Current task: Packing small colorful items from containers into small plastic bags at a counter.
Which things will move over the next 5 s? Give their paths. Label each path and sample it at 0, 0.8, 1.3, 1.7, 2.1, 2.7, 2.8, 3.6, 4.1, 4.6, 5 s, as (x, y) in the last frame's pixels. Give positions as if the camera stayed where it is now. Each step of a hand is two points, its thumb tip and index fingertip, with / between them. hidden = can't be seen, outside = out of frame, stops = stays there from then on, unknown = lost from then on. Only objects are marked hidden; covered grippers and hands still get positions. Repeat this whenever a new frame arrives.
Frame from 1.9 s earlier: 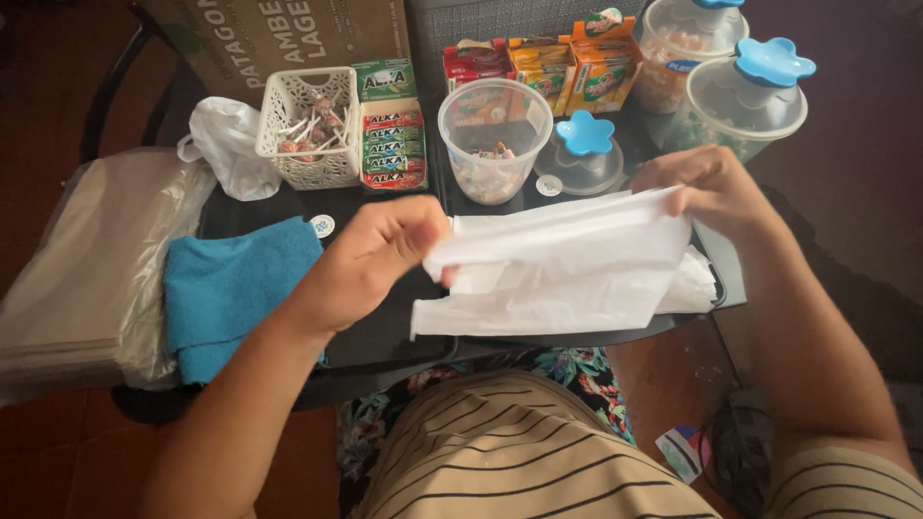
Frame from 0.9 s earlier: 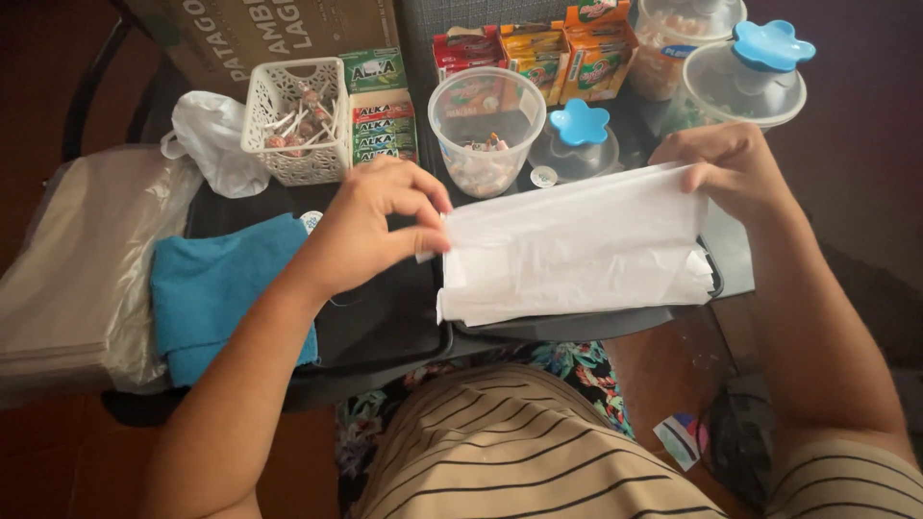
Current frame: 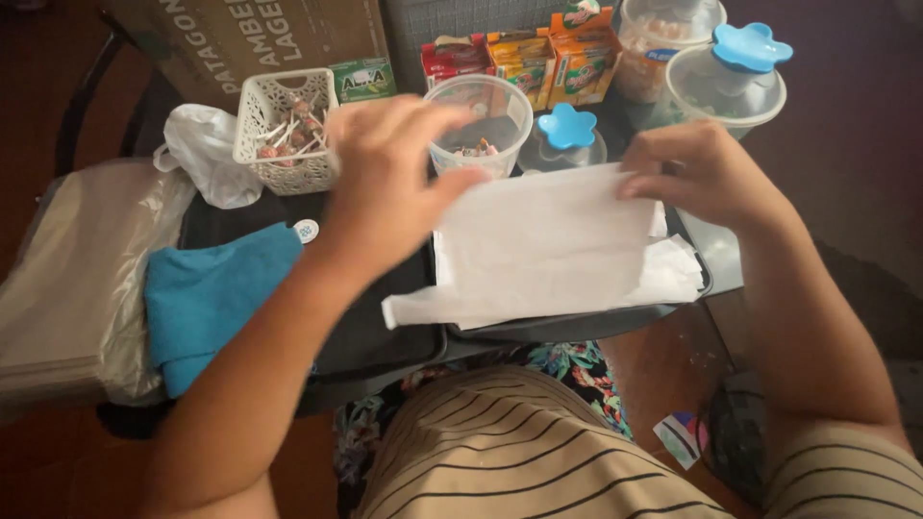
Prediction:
flat white plastic bag: (541, 245) (567, 145) (598, 207) (550, 254) (583, 237) (560, 247) (557, 248) (550, 260) stops
left hand: (489, 178)/(473, 123) (549, 49)/(510, 88) (492, 152)/(501, 138) (447, 244)/(459, 224) (495, 291)/(497, 241) (512, 311)/(480, 234) (512, 308)/(475, 229) (440, 219)/(451, 201) (439, 283)/(460, 239) (477, 270)/(513, 247) (471, 287)/(508, 256)
right hand: (620, 194)/(629, 189) (654, 188)/(653, 99) (663, 225)/(644, 231) (558, 287)/(555, 275) (496, 302)/(489, 241) (589, 285)/(579, 206) (603, 275)/(595, 194) (635, 220)/(613, 176) (645, 229)/(602, 175) (632, 227)/(591, 174) (633, 232)/(596, 177)

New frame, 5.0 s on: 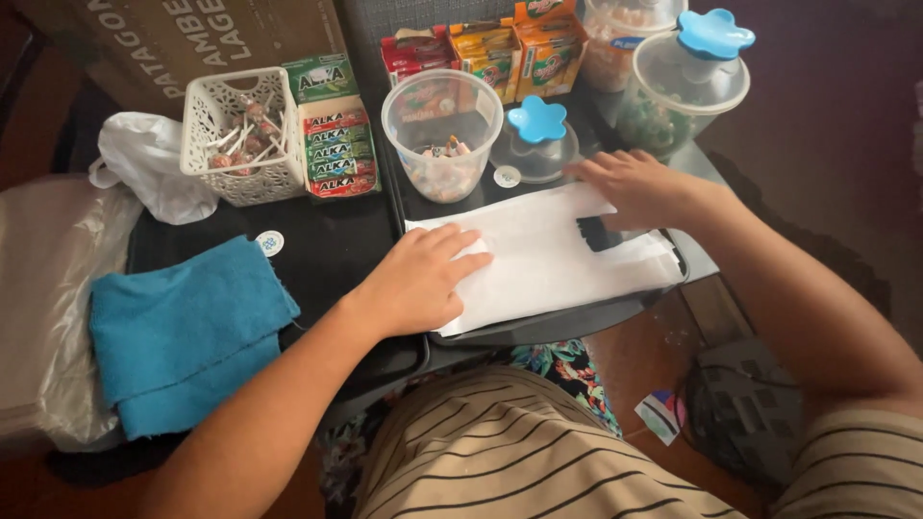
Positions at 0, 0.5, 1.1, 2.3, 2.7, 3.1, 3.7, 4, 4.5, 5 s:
clear lid with blue flower knob: (535, 140) (535, 140) (535, 140) (497, 64) (434, 103) (434, 101) (445, 107) stops
white plastic bag of candies: (153, 166) (153, 166) (153, 166) (153, 166) (153, 166) (153, 166) (153, 166) (153, 166) (173, 184) (272, 200)
left hand: (452, 294)/(488, 259) (463, 297)/(463, 234) (457, 301)/(463, 238) (473, 306)/(480, 240) (474, 306)/(479, 240) (473, 306)/(479, 239) (456, 272)/(459, 215) (269, 201)/(281, 183) (123, 164)/(108, 162) (231, 89)/(216, 97)
right hand: (611, 226)/(571, 172) (625, 275)/(606, 240) (611, 223)/(592, 181) (486, 84)/(506, 5) (432, 120)/(409, 58) (434, 125)/(409, 54) (490, 200)/(477, 112) (539, 273)/(535, 212) (530, 279)/(527, 237) (542, 254)/(541, 232)

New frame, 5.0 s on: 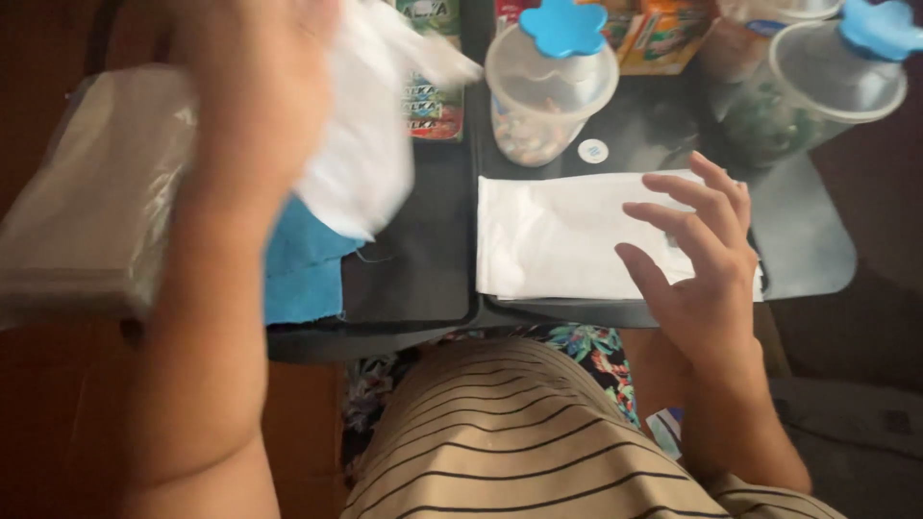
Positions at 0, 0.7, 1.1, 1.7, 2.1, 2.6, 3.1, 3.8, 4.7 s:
white plastic bag of candies: (368, 123) (602, 220) (583, 239) (620, 245) (611, 227) (690, 189) (637, 224) (580, 257) (576, 250)
left hand: outside (610, 173)/(603, 169) (542, 190)/(525, 187) (627, 190)/(598, 199) (572, 153)/(553, 174) (688, 229)/(688, 236) (579, 323)/(598, 308) (549, 280)/(533, 261) (533, 291)/(535, 215)
right hand: (626, 237)/(634, 212) (621, 212)/(662, 224) (642, 227)/(677, 223) (671, 213)/(672, 221) (712, 212)/(708, 218) (714, 210)/(761, 188) (726, 183)/(749, 126) (621, 258)/(623, 247) (610, 277)/(599, 224)

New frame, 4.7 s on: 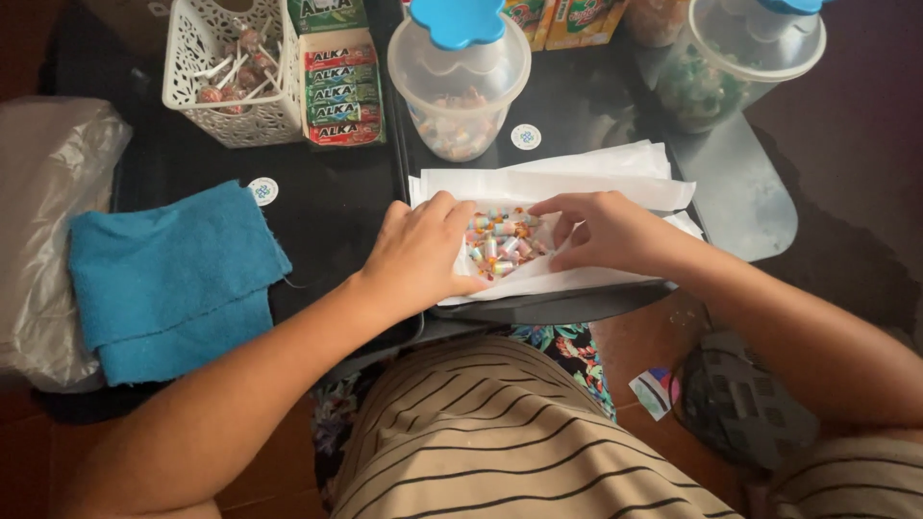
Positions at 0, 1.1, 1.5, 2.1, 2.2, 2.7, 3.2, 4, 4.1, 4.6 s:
clear lid with blue flower knob: (459, 46) hidden hidden (562, 122) stops
white plastic bag of candies: (516, 242) (519, 246) (521, 244) (496, 248) (507, 246) (496, 257) (518, 247) (519, 246) (518, 247) (497, 247)
small wrapped candy: hidden hidden hidden hidden hidden (489, 226) (468, 47) hidden hidden hidden
small wrapped candy: hidden hidden hidden hidden hidden hidden hidden (482, 93) (465, 52) hidden

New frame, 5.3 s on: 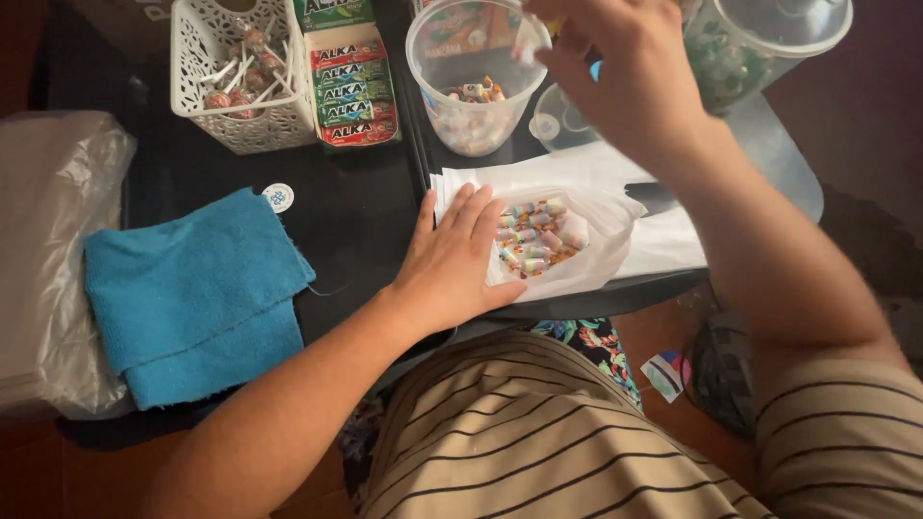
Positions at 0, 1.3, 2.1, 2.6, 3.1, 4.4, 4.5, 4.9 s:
white plastic bag of candies: (555, 241) (527, 262) (552, 236) (531, 261) (551, 238) (531, 247) stops
right hand: (546, 56)/(541, 37) (513, 245)/(506, 223) (532, 82)/(528, 63) (518, 247)/(521, 229) (512, 102)/(519, 73) (542, 222)/(535, 206) (537, 222)/(532, 206) (518, 220)/(529, 203)

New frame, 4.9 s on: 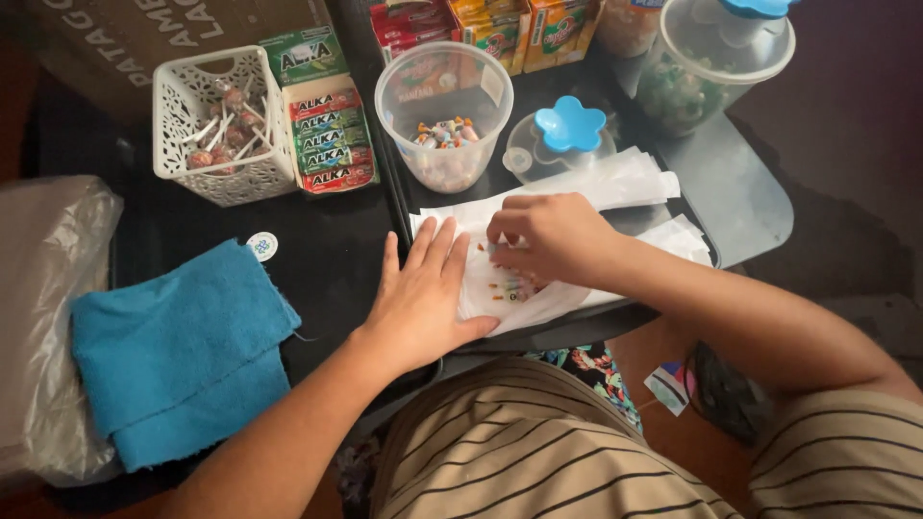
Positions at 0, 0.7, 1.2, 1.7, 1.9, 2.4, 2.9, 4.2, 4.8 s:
white plastic bag of candies: (515, 284) (524, 274) (515, 283) (529, 273) (531, 274) (520, 288) (527, 276) (518, 280) (531, 272)
right hand: (495, 254)/(504, 238) (514, 233)/(515, 230) (512, 253)/(509, 247) (482, 180)/(490, 175) (485, 142)/(491, 131) (516, 246)/(520, 241) (493, 181)/(495, 178) (532, 260)/(531, 250) (488, 124)/(490, 97)

